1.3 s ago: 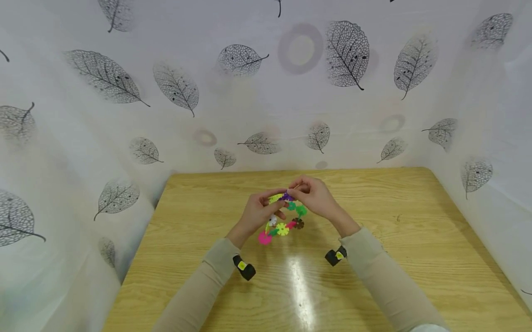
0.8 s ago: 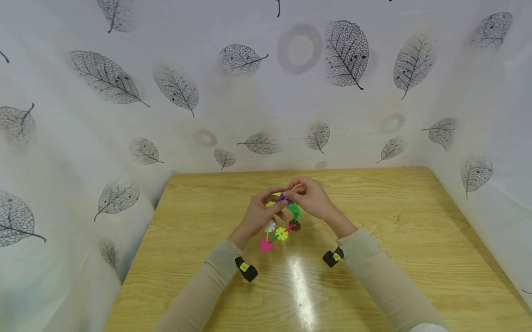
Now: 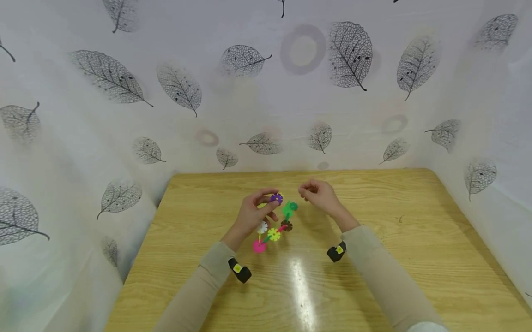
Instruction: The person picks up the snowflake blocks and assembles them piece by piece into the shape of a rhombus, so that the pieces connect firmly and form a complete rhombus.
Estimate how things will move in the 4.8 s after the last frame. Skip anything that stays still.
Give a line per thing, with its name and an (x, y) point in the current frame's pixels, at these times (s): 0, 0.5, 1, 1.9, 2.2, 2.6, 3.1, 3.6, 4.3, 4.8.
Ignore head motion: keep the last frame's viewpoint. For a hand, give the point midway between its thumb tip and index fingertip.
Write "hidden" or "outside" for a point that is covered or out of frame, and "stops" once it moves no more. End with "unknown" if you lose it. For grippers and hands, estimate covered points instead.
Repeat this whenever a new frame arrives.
dark green snowflake block: (293, 207) (293, 207) (291, 207) (293, 196) (292, 196) (290, 197) (289, 196) stops
right hand: (299, 191) (293, 203) (292, 206) (295, 195) (295, 195) (293, 195) (290, 194) stops

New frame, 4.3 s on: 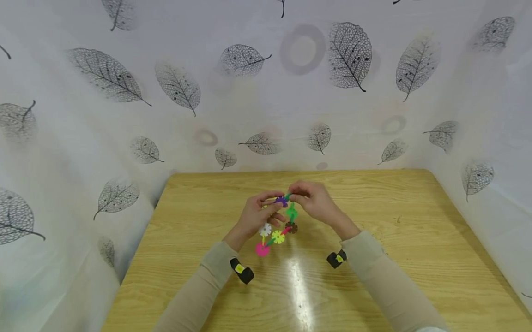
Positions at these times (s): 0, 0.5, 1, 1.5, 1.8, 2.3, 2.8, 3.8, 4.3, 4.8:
dark green snowflake block: (287, 197) (285, 198) (285, 199) (282, 199) (280, 199) (274, 202) (274, 201) (274, 200) (274, 198) (274, 195)

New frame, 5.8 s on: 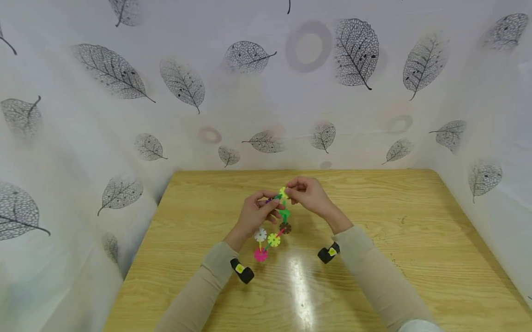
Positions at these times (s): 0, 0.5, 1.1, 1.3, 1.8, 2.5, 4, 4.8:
multicolored snowflake block assembly: (273, 229) (275, 229) (279, 229) (282, 230) (287, 232) (294, 232) (288, 227) (289, 225)
left hand: (279, 200) (280, 199) (283, 195) (284, 196) (284, 194) (283, 194) (276, 189) (277, 188)
right hand: (286, 190) (285, 191) (288, 190) (288, 189) (286, 191) (286, 192) (288, 202) (289, 199)

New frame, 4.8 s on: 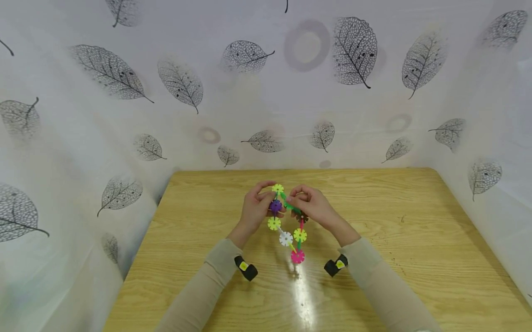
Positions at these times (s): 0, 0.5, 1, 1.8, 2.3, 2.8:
multicolored snowflake block assembly: (288, 225) (288, 226) (288, 225) (289, 218) stops

